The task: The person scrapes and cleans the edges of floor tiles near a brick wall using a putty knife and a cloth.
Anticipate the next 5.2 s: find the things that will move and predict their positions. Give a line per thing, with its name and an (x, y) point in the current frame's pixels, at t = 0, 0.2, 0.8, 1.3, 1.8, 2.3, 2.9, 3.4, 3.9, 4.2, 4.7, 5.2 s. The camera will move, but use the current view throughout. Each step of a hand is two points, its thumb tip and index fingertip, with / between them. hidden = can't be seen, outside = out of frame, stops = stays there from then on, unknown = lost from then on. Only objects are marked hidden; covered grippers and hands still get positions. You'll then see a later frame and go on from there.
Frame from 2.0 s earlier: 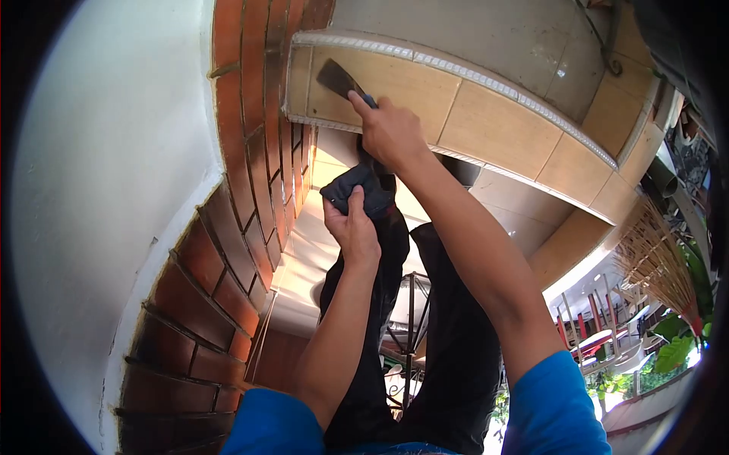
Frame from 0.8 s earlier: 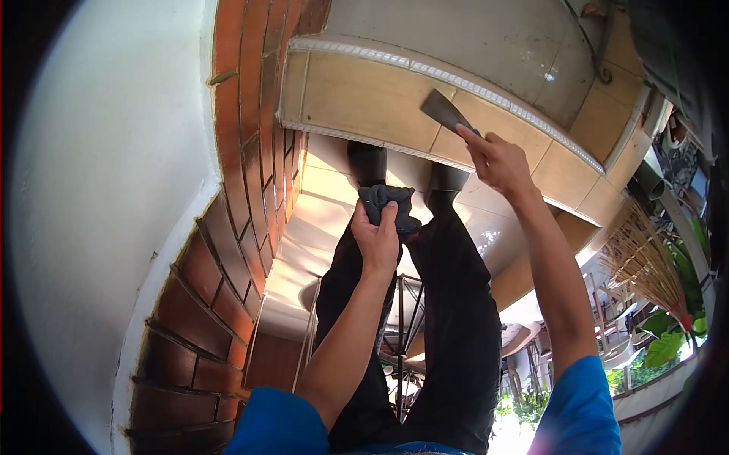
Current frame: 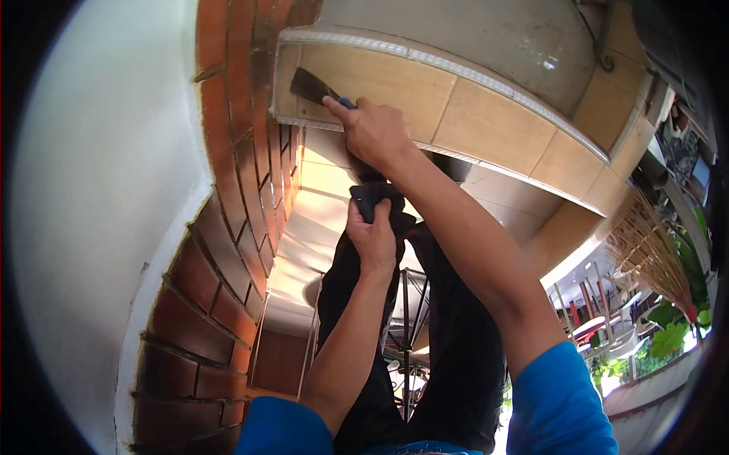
putty knife with blue and black handle: (326, 94) (423, 134) (473, 87) (468, 74) (462, 74) (508, 138) (450, 120) (492, 146) (476, 168) (456, 146) (453, 147) (451, 152)
dark gray cloth: (379, 204) (385, 204) (400, 207) (398, 205) (401, 204) (403, 207) (410, 210) stops
left hand: (384, 198)/(380, 191) (388, 198)/(384, 191) (405, 201)/(402, 193) (403, 199)/(400, 192) (405, 199)/(402, 191) (406, 200)/(403, 196) (414, 206)/(411, 199) (418, 209)/(415, 202) (417, 209)/(415, 203) (417, 207)/(414, 202) (412, 203)/(408, 197) (411, 206)/(409, 202)
right hand: (358, 128)/(336, 103) (441, 158)/(423, 134) (481, 114)/(468, 91) (486, 100)/(472, 78) (480, 98)/(463, 79) (511, 158)/(502, 136) (473, 152)/(460, 129) (482, 174)/(490, 148) (467, 189)/(474, 163) (454, 177)/(453, 152) (455, 174)/(447, 148) (464, 178)/(444, 155)

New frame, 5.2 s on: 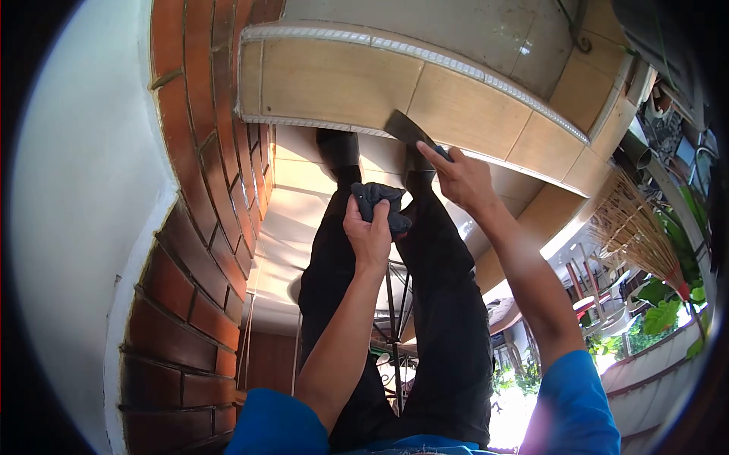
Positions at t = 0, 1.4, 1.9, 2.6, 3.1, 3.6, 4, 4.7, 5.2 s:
putty knife with blue and black handle: (421, 140) (323, 121) (426, 105) (524, 196) (521, 196) (484, 176) (488, 170) (466, 171) (495, 176)
dark gray cloth: (380, 205) (363, 198) (306, 174) (366, 61) (478, 106) (277, 142) (289, 50) (418, 71) (327, 57)
left hand: (382, 197)/(379, 193) (372, 198)/(369, 193) (311, 175)/(293, 158) (366, 81)/(367, 50) (468, 123)/(482, 109) (286, 145)/(272, 131) (317, 76)/(303, 49) (414, 105)/(418, 70) (354, 83)/(336, 56)
right hand: (436, 165)/(414, 143) (346, 141)/(320, 125) (420, 141)/(426, 104) (511, 205)/(524, 191) (507, 203)/(521, 190) (471, 193)/(485, 172) (474, 187)/(487, 166) (446, 195)/(461, 174) (476, 192)/(476, 181)

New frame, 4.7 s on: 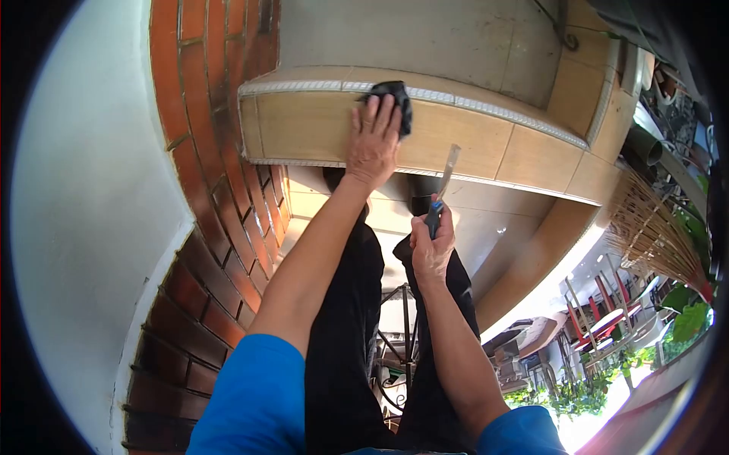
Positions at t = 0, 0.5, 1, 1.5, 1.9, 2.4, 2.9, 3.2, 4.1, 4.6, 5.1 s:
putty knife with blue and black handle: (441, 195) (469, 197) (472, 176) (505, 190) (464, 250) (468, 225) hidden outside (409, 68) (353, 67) (329, 61)
dark gray cloth: (388, 106) (308, 106) (307, 106) (309, 105) (310, 104) (309, 107) (309, 108) (308, 109) (273, 80) stops
left hand: (390, 138)/(387, 106) (335, 125)/(315, 104) (338, 130)/(314, 104) (338, 131)/(313, 103) (356, 120)/(311, 102) (368, 118)/(310, 103) (368, 119)/(312, 102) (365, 115)/(311, 100) (304, 83)/(279, 76) stops
right hand: (421, 219)/(437, 198) (448, 215)/(450, 203) (451, 201)/(470, 170) (441, 259)/(471, 192) (447, 284)/(447, 271) (451, 272)/(451, 235) unknown

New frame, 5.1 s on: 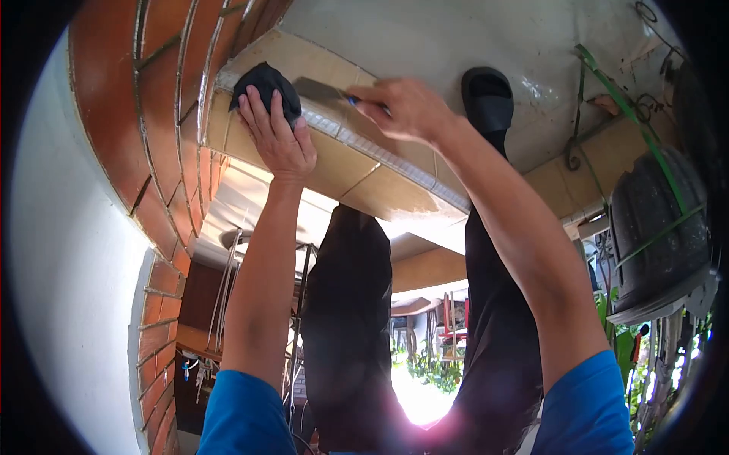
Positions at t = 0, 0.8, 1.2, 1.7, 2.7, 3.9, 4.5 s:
putty knife with blue and black handle: (342, 97) (437, 181) (421, 167) (395, 195) (370, 181) (288, 72) (322, 100)
dark gray cloth: (265, 93) (266, 92) (266, 95) (265, 96) (254, 108) (240, 92) (240, 91)
left hand: (301, 117)/(277, 90) (302, 117)/(278, 91) (301, 116)/(278, 91) (303, 116)/(279, 92) (267, 131)/(240, 113) (255, 110)/(243, 93) (257, 111)/(243, 97)
right hand: (370, 111)/(360, 99) (447, 192)/(441, 175) (435, 184)/(426, 164) (411, 215)/(405, 190) (385, 201)/(379, 176) (306, 86)/(311, 84) (329, 102)/(331, 100)

